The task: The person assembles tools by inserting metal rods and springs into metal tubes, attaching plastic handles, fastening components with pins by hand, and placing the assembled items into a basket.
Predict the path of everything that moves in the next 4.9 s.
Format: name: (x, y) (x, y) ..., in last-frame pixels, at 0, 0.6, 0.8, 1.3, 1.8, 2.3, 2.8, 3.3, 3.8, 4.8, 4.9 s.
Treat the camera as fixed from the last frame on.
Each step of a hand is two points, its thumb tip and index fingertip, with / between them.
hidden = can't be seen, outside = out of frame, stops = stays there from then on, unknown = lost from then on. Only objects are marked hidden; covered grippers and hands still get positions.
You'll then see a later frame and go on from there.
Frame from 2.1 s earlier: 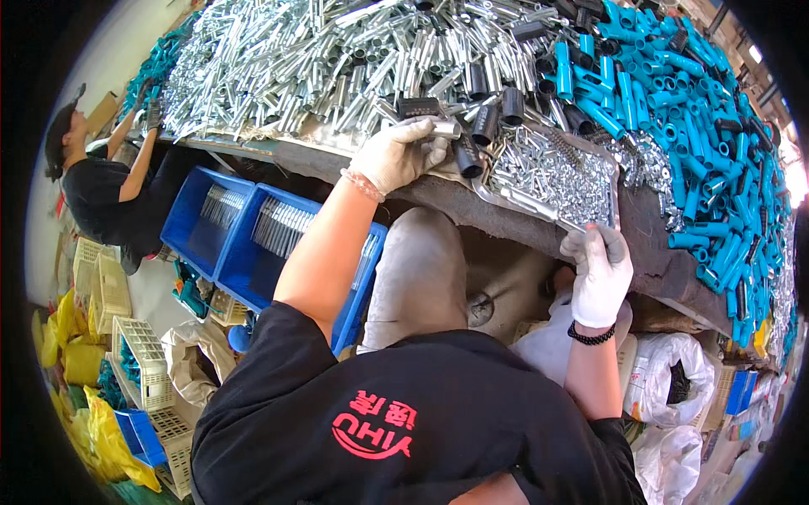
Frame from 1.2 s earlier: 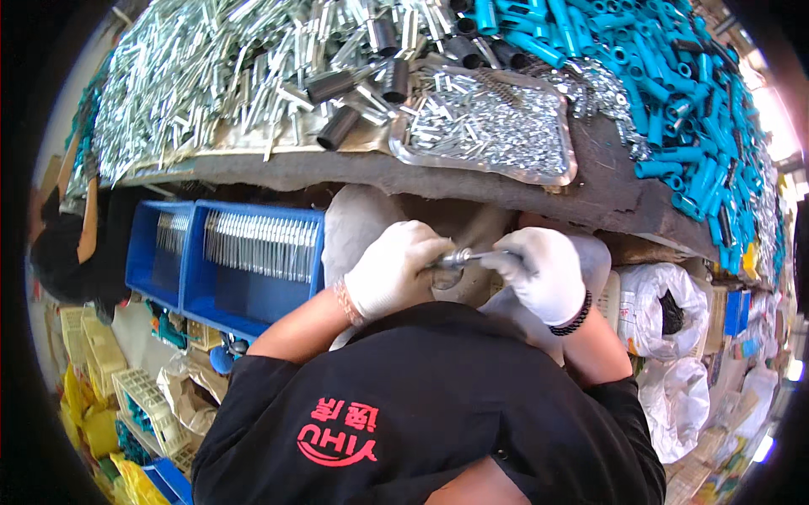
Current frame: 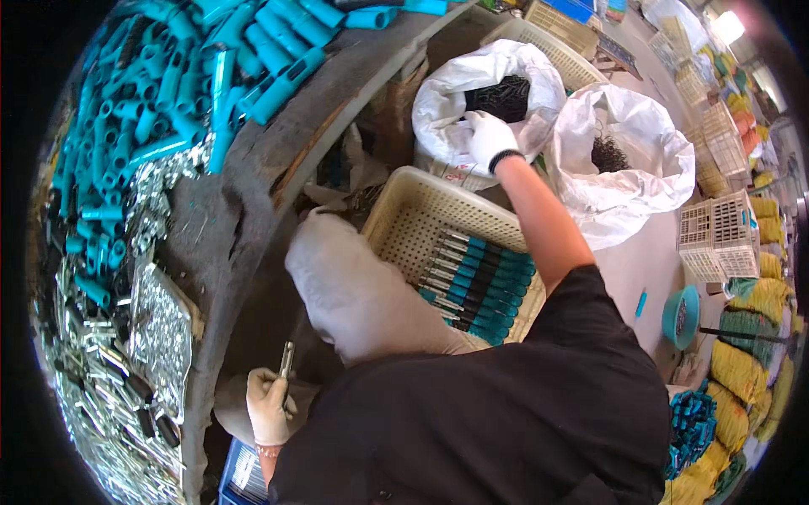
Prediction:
slotted metal tube: (286, 366) (293, 351) (270, 380) (290, 407) (290, 382) (293, 403) (280, 386) (274, 383) (274, 390) (276, 400) (277, 402)
tangled bunch of springs: hidden hidden hidden hidden hidden hidden hidden (647, 149) (679, 135) outside outside
left hand: (282, 380)/(277, 381) (281, 357)/(280, 360) (266, 389)/(267, 393) (290, 413)/(288, 413) (290, 389)/(287, 390) (294, 409)/(292, 409) (278, 393)/(278, 395) (269, 393)/(270, 395) (265, 400)/(267, 402) (270, 416)/(273, 417) (272, 413)/(276, 414)
right hand: (471, 129)/(469, 117) (588, 219)/(592, 216) (598, 160)/(607, 148) (193, 132)/(189, 109) (251, 87)/(251, 64) (292, 48)/(295, 26) (587, 108)/(599, 96) (638, 150)/(657, 141) (683, 125)/(695, 125) outside unknown

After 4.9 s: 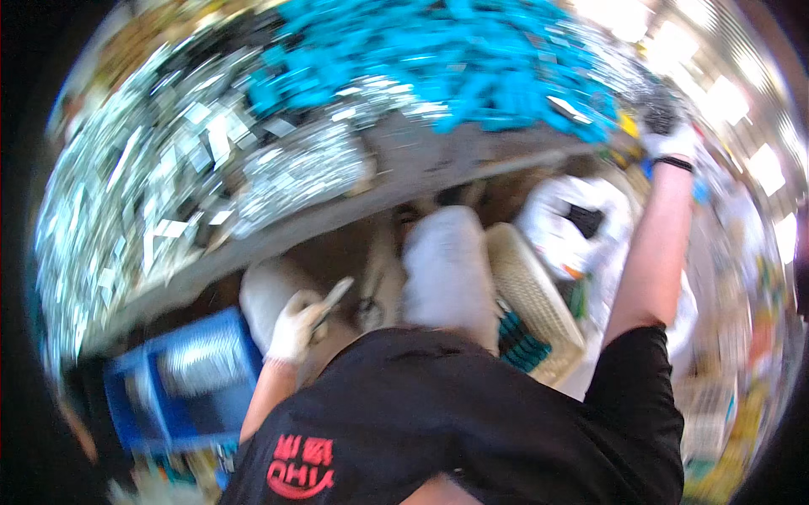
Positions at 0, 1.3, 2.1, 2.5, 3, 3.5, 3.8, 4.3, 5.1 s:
slotted metal tube: (331, 300) (281, 293) (295, 282) (276, 275) (296, 332) hidden hidden hidden (320, 284)
tangled bunch of springs: (657, 111) (231, 134) stops
single coil spring: hidden (288, 147) (308, 129) (304, 230) (312, 302) hidden hidden hidden hidden
left hand: (318, 305)/(318, 310) (269, 302)/(272, 306) (280, 287)/(283, 294) (262, 287)/(263, 287) (292, 350)/(294, 325) (203, 365)/(203, 363) (202, 358)/(200, 359) (201, 360)/(199, 360) (316, 299)/(312, 282)
right hand: (666, 102)/(663, 92) (284, 92)/(290, 77) (337, 118)/(339, 112) (326, 209)/(314, 198) (310, 303)/(302, 292) (317, 286)/(311, 279) (339, 283)/(338, 280) (330, 284)/(325, 280) (407, 245)/(409, 241)

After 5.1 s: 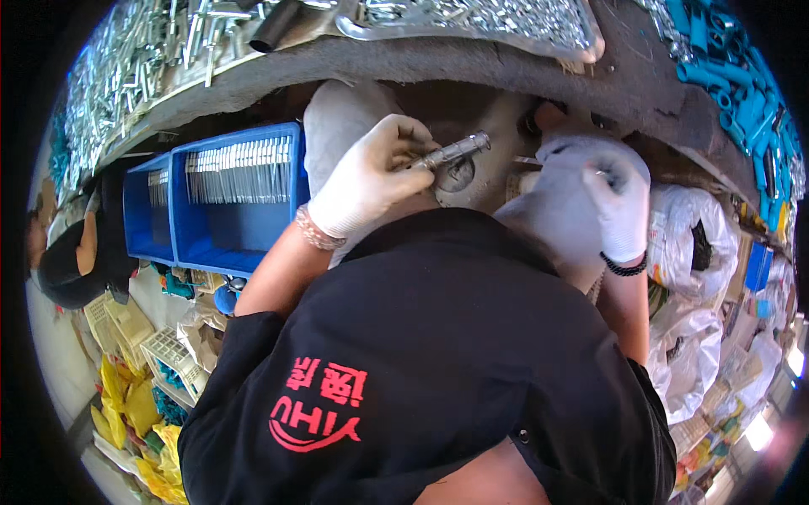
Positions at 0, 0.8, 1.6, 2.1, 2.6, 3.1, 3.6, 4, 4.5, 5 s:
slotted metal tube: (445, 154) (458, 178) (467, 169) (467, 178) (428, 158) (401, 165) (409, 208) (401, 212) (389, 211) (381, 228)
teal plastic handle: hidden hidden hidden outside outside (568, 129) (487, 187) (471, 197) (456, 192) (439, 183)
left hand: (430, 173)/(434, 144) (442, 189)/(437, 173) (454, 185)/(443, 170) (438, 193)/(439, 176) (397, 170)/(405, 164) (382, 151)/(393, 158) (424, 172)/(431, 183) (417, 189)/(424, 184) (408, 182)/(414, 180) (424, 182)/(444, 179)
right hand: (580, 171)/(582, 165) (509, 163)/(512, 159) (525, 149)/(525, 143) (515, 162)/(514, 160) outside (600, 119)/(602, 100) (501, 189)/(503, 171) (484, 198)/(492, 182) (472, 191)/(477, 177) (451, 168)/(458, 155)

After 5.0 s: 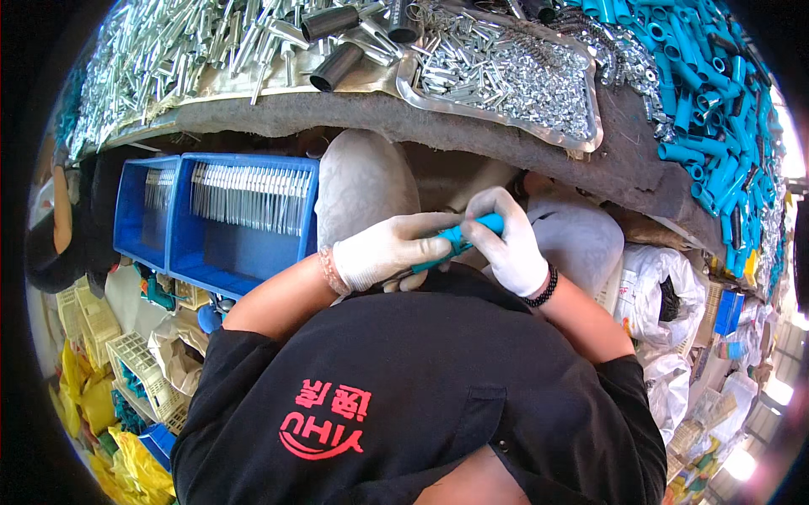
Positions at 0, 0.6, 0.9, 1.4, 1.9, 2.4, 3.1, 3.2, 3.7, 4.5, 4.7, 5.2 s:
slotted metal tube: (402, 273) (403, 250) (392, 258) (414, 260) (410, 270) (413, 272) hidden hidden hidden hidden hidden hidden
teal plastic handle: (458, 240) (445, 206) (441, 210) (458, 227) (457, 227) (449, 238) (465, 230) (466, 236) (464, 259) (466, 249) stops
short metal dowel: hidden hidden (494, 153) (489, 211) (468, 225) hidden hidden hidden hidden hidden hidden hidden
thin metal pin: hidden hidden hidden hidden hidden hidden hidden hidden (469, 250) (510, 247) (510, 248) (492, 248)
left hand: (450, 239)/(457, 236) (440, 207)/(447, 225) (432, 214)/(444, 232) (455, 226)/(452, 243) (452, 230)/(457, 241) (451, 242)/(460, 241) (455, 250)/(459, 244) (452, 255)/(455, 233) (422, 270)/(447, 241) stops
right hand: (466, 228)/(473, 218) (500, 65)/(505, 50) (510, 147)/(508, 136) (495, 198)/(489, 201) (482, 219)/(487, 213) (466, 239)/(474, 233) (480, 251)/(484, 248) (500, 235)/(506, 229) (480, 243)/(481, 236) (522, 231)/(515, 235) (521, 234)/(514, 239) (499, 240)/(500, 235)

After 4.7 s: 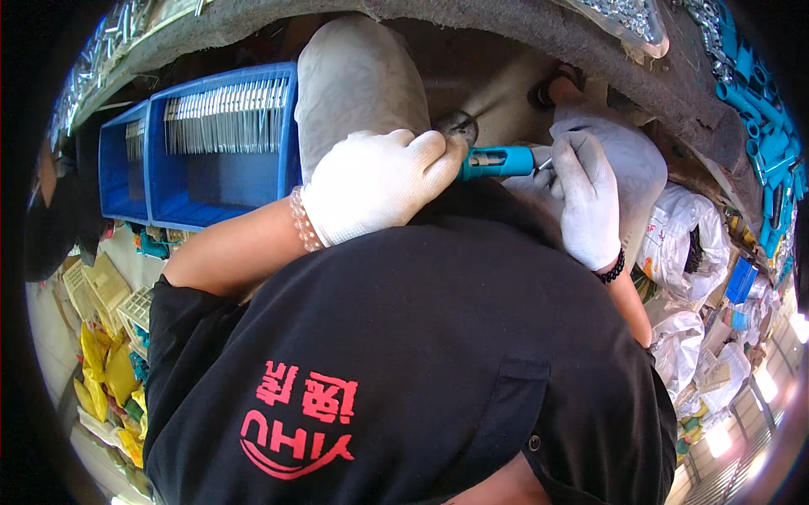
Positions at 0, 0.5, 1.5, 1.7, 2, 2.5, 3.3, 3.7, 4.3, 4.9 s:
slotted metal tube: hidden hidden hidden hidden hidden (418, 164) (316, 183) (376, 142) (447, 155) (426, 175)
teal plastic handle: (488, 162) (489, 165) (473, 163) (481, 160) (473, 154) (494, 69) (355, 67) (463, 4) (541, 24) (497, 63)
thin metal pin: (545, 164) (522, 161) hidden hidden hidden hidden hidden hidden hidden hidden
left hand: (429, 179)/(457, 142) (428, 180)/(457, 145) (429, 183)/(454, 151) (427, 190)/(463, 157) (451, 172)/(480, 126) (483, 105)/(501, 90) (344, 108)/(375, 87) (449, 38)/(479, 36) (545, 71)/(542, 47) (508, 69)/(504, 69)
right hand: (560, 148)/(550, 153) (533, 152)/(533, 145) (482, 173)/(488, 160) (478, 181)/(488, 160) (482, 171)/(499, 137) (534, 52)/outside unknown

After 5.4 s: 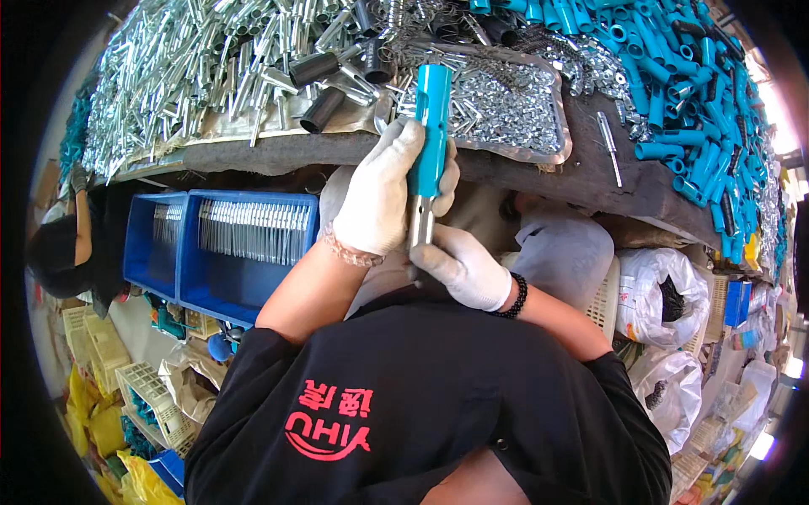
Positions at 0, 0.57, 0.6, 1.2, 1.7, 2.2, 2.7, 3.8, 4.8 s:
slotted metal tube: (421, 223) (425, 227) (424, 225) (404, 238) (432, 239) (423, 245) (414, 251) (414, 262) (313, 224)
teal plastic handle: (430, 130) (420, 142) (421, 143) (413, 151) (462, 156) (469, 179) (429, 166) (444, 169) (266, 158)
left hand: (416, 123)/(448, 144) (397, 133)/(439, 141) (395, 134)/(439, 144) (394, 139)/(428, 161) (441, 146)/(470, 155) (465, 203)/(464, 158) (412, 148)/(443, 174) (412, 149)/(464, 168) (250, 161)/(289, 151)
right hand: (414, 250)/(411, 262) (411, 251)/(426, 263) (409, 255)/(428, 262) (501, 126)/(501, 116) (491, 155)/(491, 145) (461, 200)/(468, 198) (536, 124)/(535, 117) (460, 184)/(468, 175) (366, 126)/(375, 115)

